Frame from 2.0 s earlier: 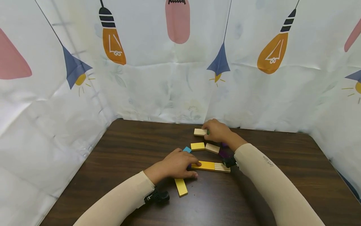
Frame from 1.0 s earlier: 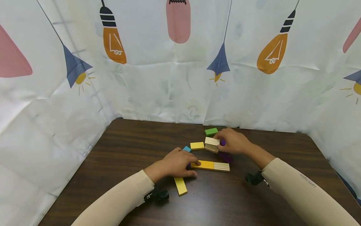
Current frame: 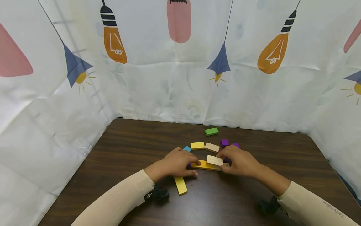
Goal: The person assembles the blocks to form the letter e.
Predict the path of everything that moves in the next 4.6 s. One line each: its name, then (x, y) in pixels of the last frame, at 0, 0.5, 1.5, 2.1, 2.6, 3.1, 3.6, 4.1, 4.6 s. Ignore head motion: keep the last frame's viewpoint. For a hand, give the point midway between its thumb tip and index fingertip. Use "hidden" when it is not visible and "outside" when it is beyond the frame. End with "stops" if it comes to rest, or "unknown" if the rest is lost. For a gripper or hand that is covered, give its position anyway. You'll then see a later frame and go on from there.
plain wooden block: (215, 161) (213, 170) (204, 186) (201, 191) (198, 196) (196, 199) stops
right hand: (212, 165) (209, 174) (200, 190) (197, 195) (195, 201) (192, 206) (191, 205) (191, 205) (198, 183)

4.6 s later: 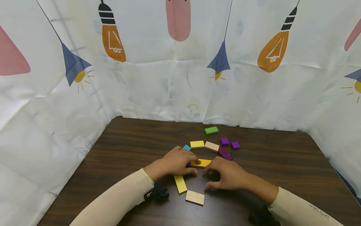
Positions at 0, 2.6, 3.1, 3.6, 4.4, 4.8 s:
green block: (212, 131) hidden hidden (214, 134) (220, 145) (222, 152)

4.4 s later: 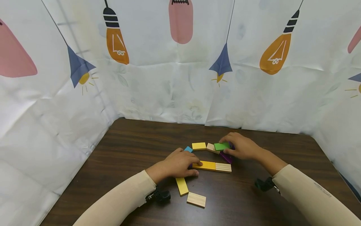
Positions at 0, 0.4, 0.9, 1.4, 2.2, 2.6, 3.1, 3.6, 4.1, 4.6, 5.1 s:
green block: (222, 146) (224, 153) (226, 163) (225, 174) (221, 188) (219, 193) (217, 196) (217, 199) stops
right hand: (214, 148) (217, 156) (218, 167) (217, 178) (212, 191) (210, 196) (208, 200) (208, 203) (208, 205) (207, 205) (214, 183)

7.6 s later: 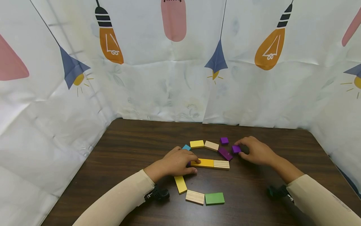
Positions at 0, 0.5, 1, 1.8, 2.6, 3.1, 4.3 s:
small purple square block: (236, 149) (234, 158) (232, 167) (230, 179) (229, 189) (229, 193) (228, 194)
right hand: (231, 151) (228, 160) (226, 168) (224, 180) (222, 191) (222, 195) (223, 178)

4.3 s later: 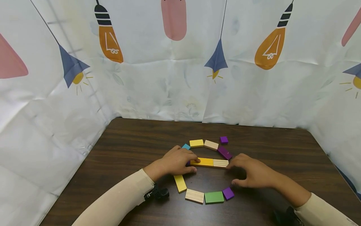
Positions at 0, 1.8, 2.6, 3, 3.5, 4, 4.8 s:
small purple square block: (224, 139) (224, 139) (226, 142) (230, 146) (235, 154) (236, 163) (234, 177)
right hand: (223, 178) (219, 141) (220, 143) (225, 149) (230, 156) (229, 165) (228, 179)

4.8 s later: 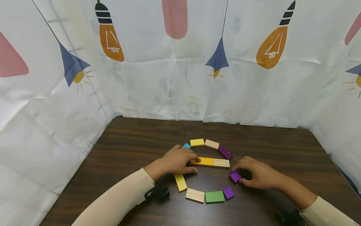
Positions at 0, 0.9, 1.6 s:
small purple square block: (235, 177) (235, 186) (236, 186)
right hand: (228, 178) (228, 188) (228, 187)

